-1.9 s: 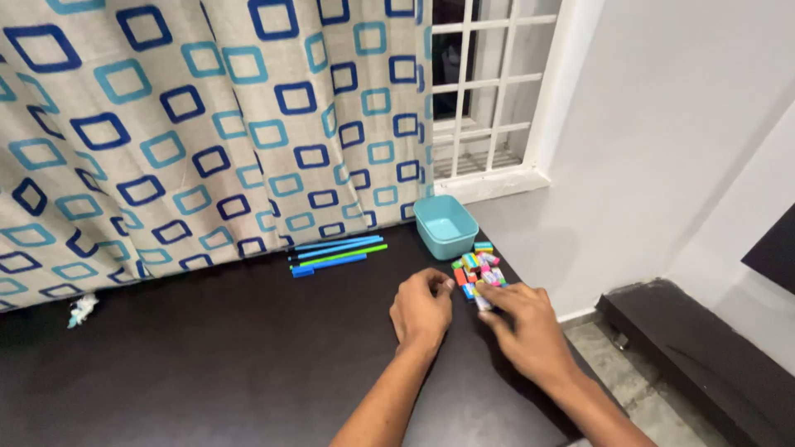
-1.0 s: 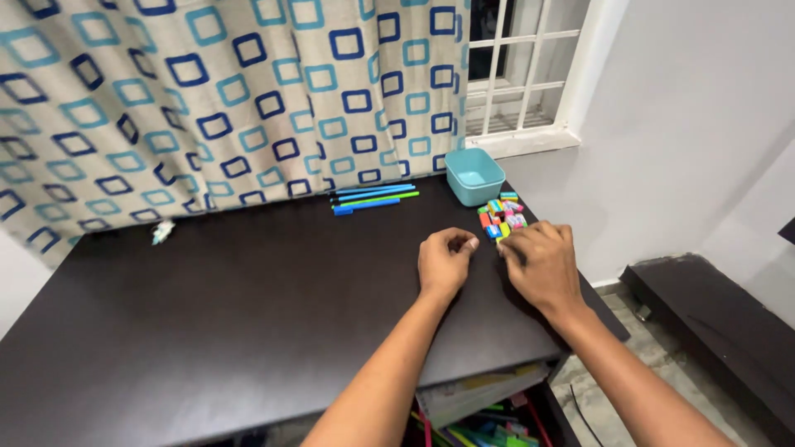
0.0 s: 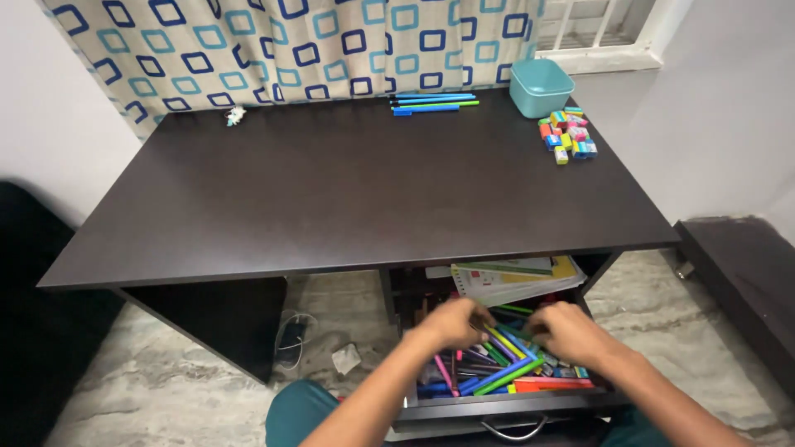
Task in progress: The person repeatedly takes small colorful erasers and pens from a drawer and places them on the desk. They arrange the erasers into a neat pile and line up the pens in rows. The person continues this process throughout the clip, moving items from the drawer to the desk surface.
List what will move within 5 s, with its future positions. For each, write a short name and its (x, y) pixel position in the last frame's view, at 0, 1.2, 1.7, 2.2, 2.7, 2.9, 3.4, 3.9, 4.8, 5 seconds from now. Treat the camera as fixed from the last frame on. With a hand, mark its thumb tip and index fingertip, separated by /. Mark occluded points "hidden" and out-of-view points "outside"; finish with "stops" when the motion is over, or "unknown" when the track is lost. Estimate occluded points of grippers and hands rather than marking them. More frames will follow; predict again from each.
orange-red and white eraser: hidden hidden hidden (510, 330) (564, 257) (589, 187) (583, 172) (574, 163) stops
left hand: (487, 341)/(493, 322) (490, 323)/(490, 315) (497, 331)/(494, 325) (500, 331)/(501, 329) (545, 254)/(543, 266) (544, 188)/(539, 192) (550, 161)/(543, 164) (559, 154)/(549, 152) (555, 158)/(549, 156) (559, 170)/(553, 166)
right hand: (540, 340)/(526, 329) (515, 327)/(504, 311) (521, 331)/(507, 319) (518, 336)/(513, 327) (569, 262)/(552, 247) (585, 208)/(585, 172) (581, 187)/(585, 160) (580, 172)/(580, 159) (576, 170)/(582, 164) (573, 173)/(577, 169)

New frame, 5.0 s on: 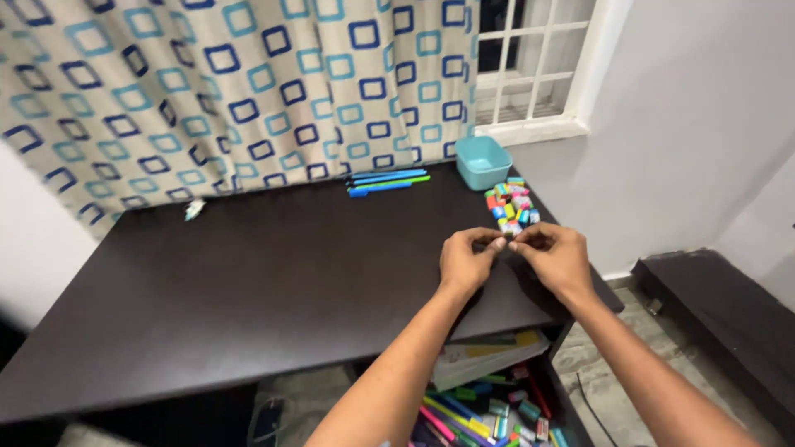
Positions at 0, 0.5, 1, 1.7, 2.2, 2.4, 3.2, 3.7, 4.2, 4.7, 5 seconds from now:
blue eraser: hidden hidden hidden hidden hidden hidden hidden (476, 389) (514, 267) (536, 230) (527, 231)
left hand: (502, 241)/(497, 236) (502, 342)/(502, 338) (472, 429)/(454, 399) (434, 379)/(424, 372) (433, 399)/(431, 380) (430, 398)/(433, 388) (465, 402)/(464, 392) (473, 407)/(473, 385) (474, 275)/(470, 265) (487, 234)/(475, 236) (490, 222)/(480, 227)
right hand: (515, 243)/(518, 239) (519, 352)/(515, 345) (520, 414)/(517, 374) (480, 377)/(482, 364) (493, 380)/(492, 362) (498, 381)/(496, 367) (493, 405)/(485, 401) (478, 399)/(473, 382) (514, 287)/(512, 256) (534, 240)/(539, 214) (530, 240)/(536, 229)

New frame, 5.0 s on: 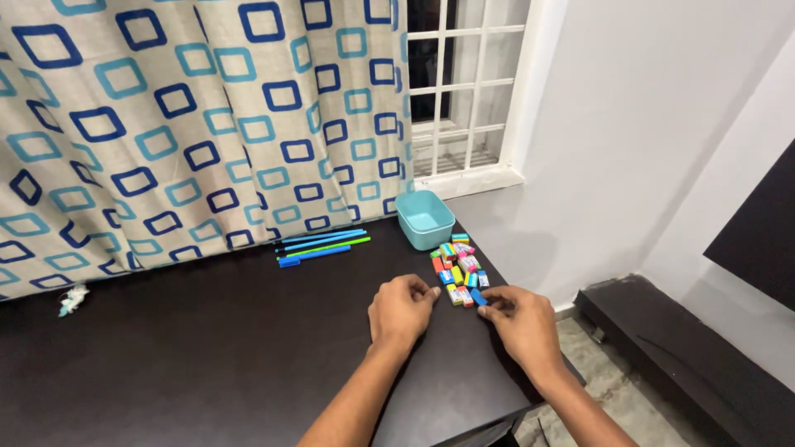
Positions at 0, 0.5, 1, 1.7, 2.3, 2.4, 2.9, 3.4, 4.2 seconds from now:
pink and white eraser: hidden hidden hidden hidden hidden hidden hidden outside (501, 304)
left hand: (438, 292)/(428, 297) (440, 298)/(432, 298) (439, 358)/(442, 354) outside outside outside outside outside (431, 317)/(425, 315)
right hand: (482, 309)/(488, 295) (482, 309)/(495, 293) (472, 348)/(477, 352) outside outside outside outside outside (497, 317)/(499, 286)

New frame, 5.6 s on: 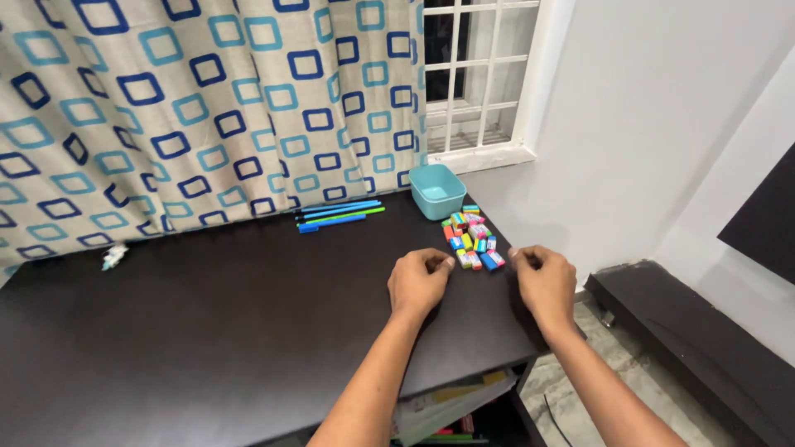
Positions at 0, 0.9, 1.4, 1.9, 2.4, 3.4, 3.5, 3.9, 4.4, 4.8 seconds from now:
left hand: (452, 262)/(447, 260) (459, 441)/(466, 441) outside/(431, 443) (400, 429)/(390, 416) outside/(391, 429) outside/(418, 443) outside/(435, 444) outside/(439, 445) outside/(435, 436) (460, 418)/(450, 409)
right hand: (513, 250)/(518, 255) (475, 419)/(480, 435) (490, 431)/(479, 403) (454, 417)/(455, 401) (426, 422)/(424, 407) (466, 434)/(458, 421) (472, 446)/(465, 440) outside outside/(446, 435) (464, 414)/(446, 396)

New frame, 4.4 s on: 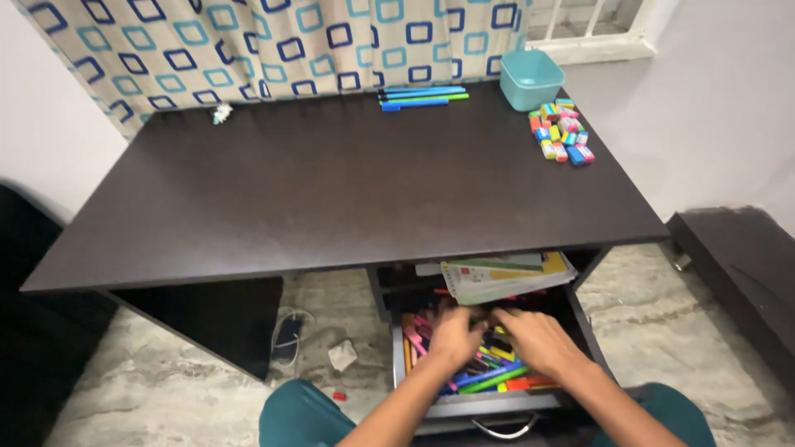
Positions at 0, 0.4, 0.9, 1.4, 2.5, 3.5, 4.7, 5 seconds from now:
teal, white and yellow eraser: hidden (526, 280) (566, 184) (572, 144) (530, 139) stops
left hand: (490, 328)/(486, 319) (525, 284)/(513, 282) (533, 175)/(525, 176) (532, 150)/(525, 152) (523, 141)/(523, 135) (475, 353)/(475, 338) (483, 317)/(478, 310) (505, 291)/(503, 297)
right hand: (510, 332)/(498, 316) (529, 282)/(513, 267) (561, 199)/(569, 169) (564, 164)/(581, 138) (537, 148)/(540, 137) (547, 349)/(540, 333) (515, 320)/(514, 309) (510, 306)/(507, 296)

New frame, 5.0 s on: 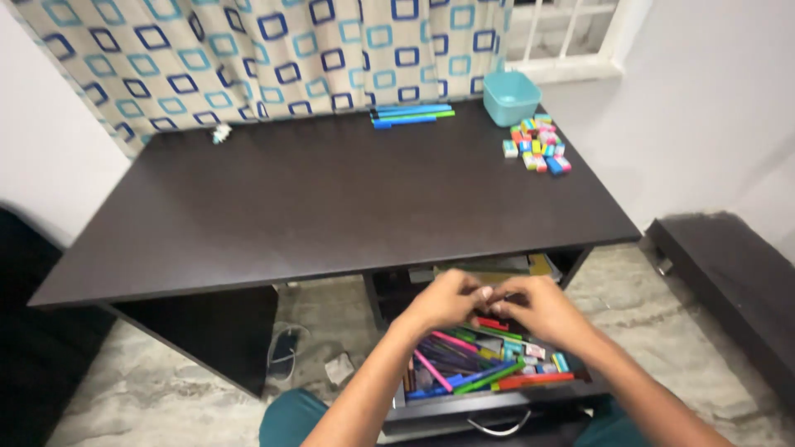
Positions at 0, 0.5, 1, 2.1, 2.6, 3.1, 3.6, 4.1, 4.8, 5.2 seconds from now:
red, white and navy eraser: (494, 298) (533, 215) (547, 155) (515, 163) (513, 165) (521, 158) stops
light blue and yellow eraser: hidden hidden hidden hidden hidden hidden hidden hidden (507, 337) (517, 313)
left hand: (489, 291)/(488, 298) (517, 213)/(516, 208) (508, 166)/(504, 167) (511, 164)/(506, 161) (500, 170)/(499, 164) (508, 196)/(510, 193) (509, 317)/(517, 318) (474, 344)/(480, 333) (495, 334)/(495, 327) (504, 310)/(502, 303)
right hand: (495, 305)/(492, 297) (539, 223)/(538, 207) (555, 162)/(554, 153) (523, 168)/(520, 165) (529, 172)/(520, 160) (518, 202)/(510, 185) (532, 314)/(522, 309) (537, 352)/(529, 337) (520, 343)/(504, 327) (522, 320)/(506, 301)

